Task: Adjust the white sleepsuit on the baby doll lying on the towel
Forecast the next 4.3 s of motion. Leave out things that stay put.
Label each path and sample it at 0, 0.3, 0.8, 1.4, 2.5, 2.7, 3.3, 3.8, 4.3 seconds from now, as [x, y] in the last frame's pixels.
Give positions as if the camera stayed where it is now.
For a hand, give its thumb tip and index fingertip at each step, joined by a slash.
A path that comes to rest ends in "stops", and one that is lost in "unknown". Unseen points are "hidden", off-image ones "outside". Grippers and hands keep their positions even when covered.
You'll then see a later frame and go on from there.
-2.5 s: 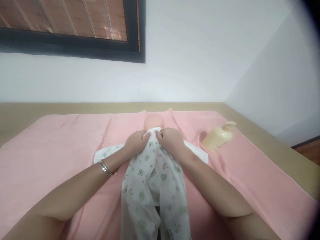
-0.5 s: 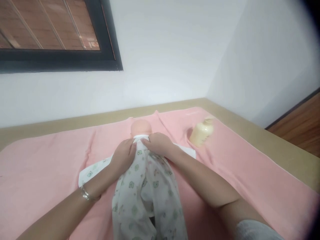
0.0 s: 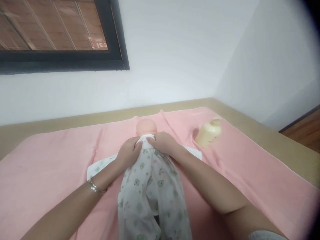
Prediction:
right hand: [149, 137]/[154, 142] [148, 138]/[154, 142] [149, 137]/[155, 143] [151, 136]/[157, 144] [132, 168]/[133, 143] [134, 163]/[135, 139] [136, 163]/[133, 141] [134, 165]/[133, 140] [139, 162]/[134, 140]

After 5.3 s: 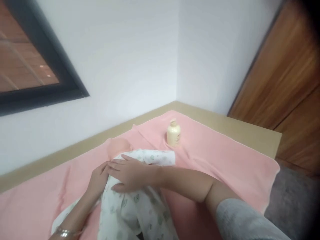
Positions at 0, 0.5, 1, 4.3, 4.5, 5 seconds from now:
white patterned sleepsuit: [131, 198] [129, 179] [129, 179] [129, 179] [129, 179] [147, 184]
left hand: [110, 167]/[115, 166] [124, 136]/[125, 132] [157, 118]/[164, 121] [115, 199]/[101, 169] [142, 196]/[136, 163] [102, 171]/[103, 175]
right hand: [111, 188]/[105, 173] [160, 104]/[157, 101] [163, 113]/[162, 117] [126, 181]/[100, 191] [137, 149]/[107, 163] [104, 205]/[98, 197]

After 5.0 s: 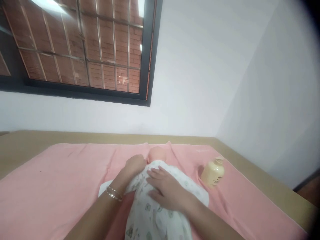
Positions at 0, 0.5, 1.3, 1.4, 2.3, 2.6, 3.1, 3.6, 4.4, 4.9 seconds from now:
white patterned sleepsuit: [157, 204] [155, 209] [156, 215] [158, 212] [156, 209] [157, 206] [157, 208] [158, 210] [161, 211] [164, 199]
left hand: [146, 163]/[144, 166] [149, 167]/[146, 172] [148, 168]/[146, 172] [149, 168]/[147, 172] [147, 168]/[145, 172] [150, 165]/[147, 169] [158, 164]/[154, 171] [158, 164]/[154, 170] [159, 163]/[156, 170] [156, 163]/[152, 170]
right hand: [151, 191]/[146, 181] [151, 196]/[147, 177] [153, 187]/[152, 171] [154, 185]/[149, 172] [150, 195]/[146, 177] [159, 175]/[161, 166] [163, 165]/[165, 172] [163, 165]/[167, 172] [164, 164]/[167, 175] [162, 163]/[163, 175]

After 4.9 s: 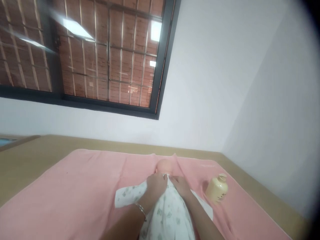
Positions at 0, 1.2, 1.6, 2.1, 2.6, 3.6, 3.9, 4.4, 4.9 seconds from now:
white patterned sleepsuit: [169, 212] [172, 223] [170, 224] [168, 228] [170, 237] [169, 220] [169, 220] stops
right hand: [171, 174]/[171, 185] [170, 175]/[171, 181] [173, 177]/[173, 183] [171, 176]/[172, 181] [168, 173]/[172, 178] [169, 173]/[172, 181] stops

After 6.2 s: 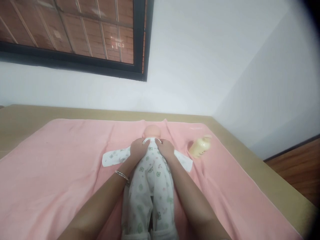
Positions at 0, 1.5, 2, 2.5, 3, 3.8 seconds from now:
white patterned sleepsuit: [151, 175] [152, 176] [150, 172] [151, 163] [150, 170] [150, 172]

